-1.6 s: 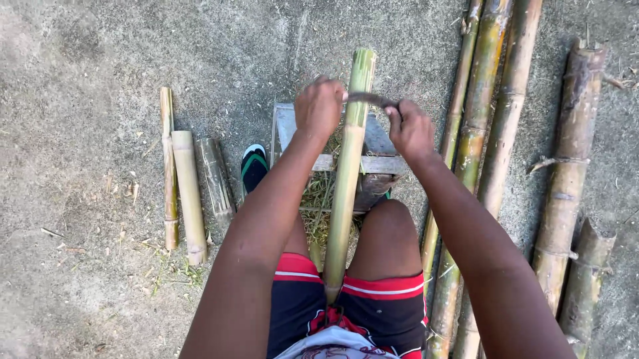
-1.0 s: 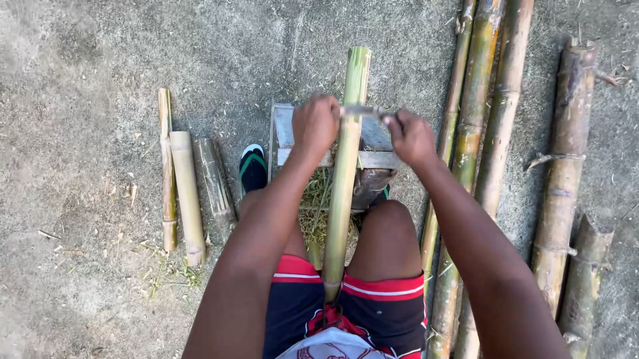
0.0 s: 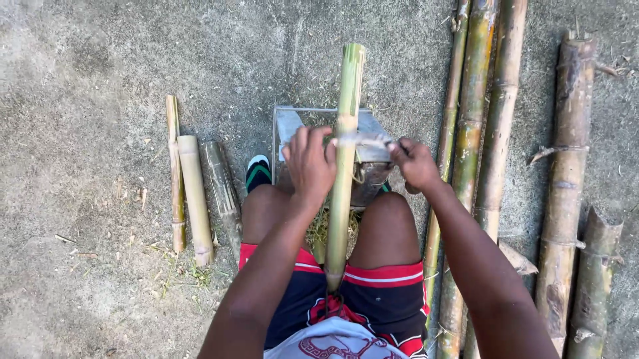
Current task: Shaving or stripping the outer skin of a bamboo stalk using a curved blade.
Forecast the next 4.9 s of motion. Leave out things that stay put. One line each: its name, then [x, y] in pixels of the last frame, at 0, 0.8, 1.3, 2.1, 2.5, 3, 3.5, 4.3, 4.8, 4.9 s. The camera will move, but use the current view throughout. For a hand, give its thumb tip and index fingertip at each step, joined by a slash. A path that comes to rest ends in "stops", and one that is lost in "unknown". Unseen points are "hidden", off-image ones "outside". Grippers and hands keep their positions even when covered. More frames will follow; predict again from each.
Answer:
curved sickle blade: [371, 142] [359, 57] [362, 89] [368, 64] [365, 118] [369, 65] [356, 154] [400, 103] [364, 91] [365, 76]
left hand: [334, 143]/[326, 130] [331, 82]/[322, 61] [327, 87]/[326, 87] [334, 57]/[334, 60] [333, 115]/[330, 115] [335, 63]/[333, 68] [324, 152]/[321, 156] [356, 203]/[329, 174] [334, 84]/[331, 83] [335, 69]/[333, 74]
right hand: [386, 151]/[390, 159] [377, 70]/[384, 81] [375, 92]/[379, 105] [381, 72]/[388, 83] [378, 125]/[387, 136] [382, 73]/[388, 83] [372, 158]/[377, 161] [423, 127]/[416, 144] [370, 98]/[380, 105] [376, 80]/[380, 91]

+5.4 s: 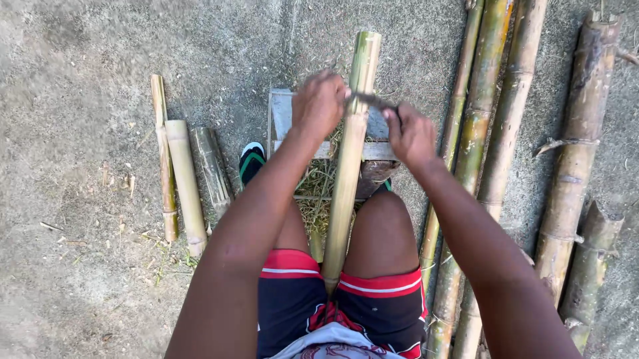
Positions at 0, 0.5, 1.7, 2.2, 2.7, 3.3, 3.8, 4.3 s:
curved sickle blade: [373, 100] [376, 82] [378, 63] [369, 151] [378, 74] [367, 137] [368, 92] [364, 81]
left hand: [340, 91]/[340, 94] [343, 79]/[339, 86] [348, 56]/[344, 54] [339, 149]/[333, 150] [345, 69]/[343, 72] [339, 129]/[332, 126] [358, 185]/[333, 141] [347, 167]/[330, 134]
right hand: [389, 110]/[392, 121] [393, 90]/[401, 104] [391, 70]/[402, 80] [384, 159]/[396, 166] [391, 81]/[403, 94] [378, 145]/[391, 150] [388, 108]/[397, 115] [380, 91]/[391, 97]

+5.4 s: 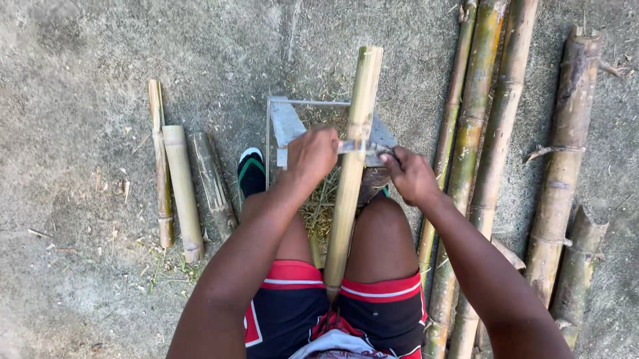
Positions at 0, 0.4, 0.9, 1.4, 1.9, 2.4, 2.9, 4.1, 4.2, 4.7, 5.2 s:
curved sickle blade: [366, 147] [377, 65] [375, 109] [369, 187] [426, 129] [372, 104] [372, 44] [375, 45] [374, 51] [369, 138] [373, 47]
left hand: [332, 142]/[330, 146] [343, 58]/[342, 54] [338, 102]/[333, 104] [339, 197]/[334, 197] [355, 219]/[328, 177] [349, 187]/[330, 168] [340, 40]/[337, 41] [329, 35]/[333, 37] [331, 43]/[331, 44] [332, 140]/[332, 144] [336, 46]/[334, 44]
right hand: [384, 156]/[393, 169] [397, 76]/[401, 84] [384, 118]/[393, 128] [384, 192]/[388, 191] [448, 155]/[442, 168] [391, 118]/[399, 129] [386, 50]/[394, 63] [390, 55]/[397, 72] [391, 56]/[397, 72] [384, 145]/[391, 155] [389, 54]/[399, 70]

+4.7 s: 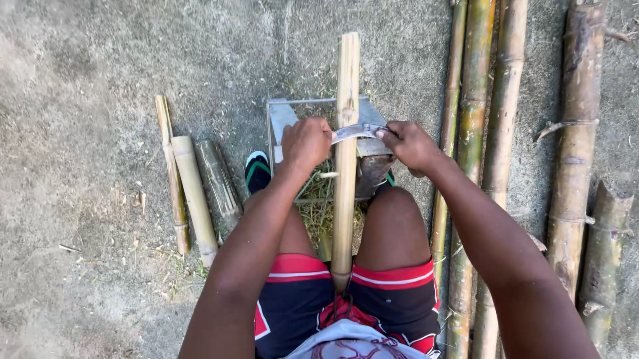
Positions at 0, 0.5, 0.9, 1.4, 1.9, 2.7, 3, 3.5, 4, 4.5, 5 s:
curved sickle blade: [363, 130] [358, 41] [359, 101] [380, 120] [352, 136] [398, 75] [364, 62] [363, 50] [362, 100] [357, 46] [357, 128]
left hand: [328, 135]/[328, 139] [323, 44]/[320, 43] [323, 103]/[320, 104] [353, 196]/[322, 171] [357, 216]/[327, 178] [318, 112]/[309, 104] [326, 55]/[318, 36] [330, 46]/[325, 51] [326, 103]/[327, 106] [321, 44]/[319, 42] [321, 140]/[323, 136]
right hand: [379, 134]/[387, 144] [374, 45]/[387, 60] [375, 104]/[381, 119] [399, 139]/[405, 151] [370, 150]/[375, 156] [420, 103]/[415, 120] [385, 73]/[391, 89] [380, 56]/[386, 74] [376, 108]/[388, 121] [374, 54]/[383, 67] [374, 127]/[385, 140]

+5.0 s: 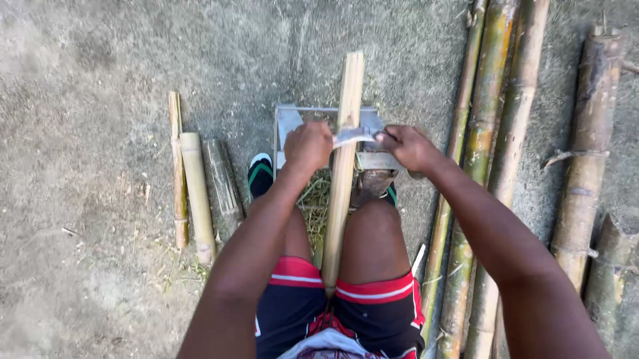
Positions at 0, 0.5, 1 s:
curved sickle blade: [362, 134] [368, 68] [365, 118]
left hand: [326, 142]/[327, 139] [333, 67]/[331, 65] [330, 118]/[328, 121]
right hand: [379, 134]/[389, 148] [382, 79]/[394, 89] [381, 124]/[391, 132]

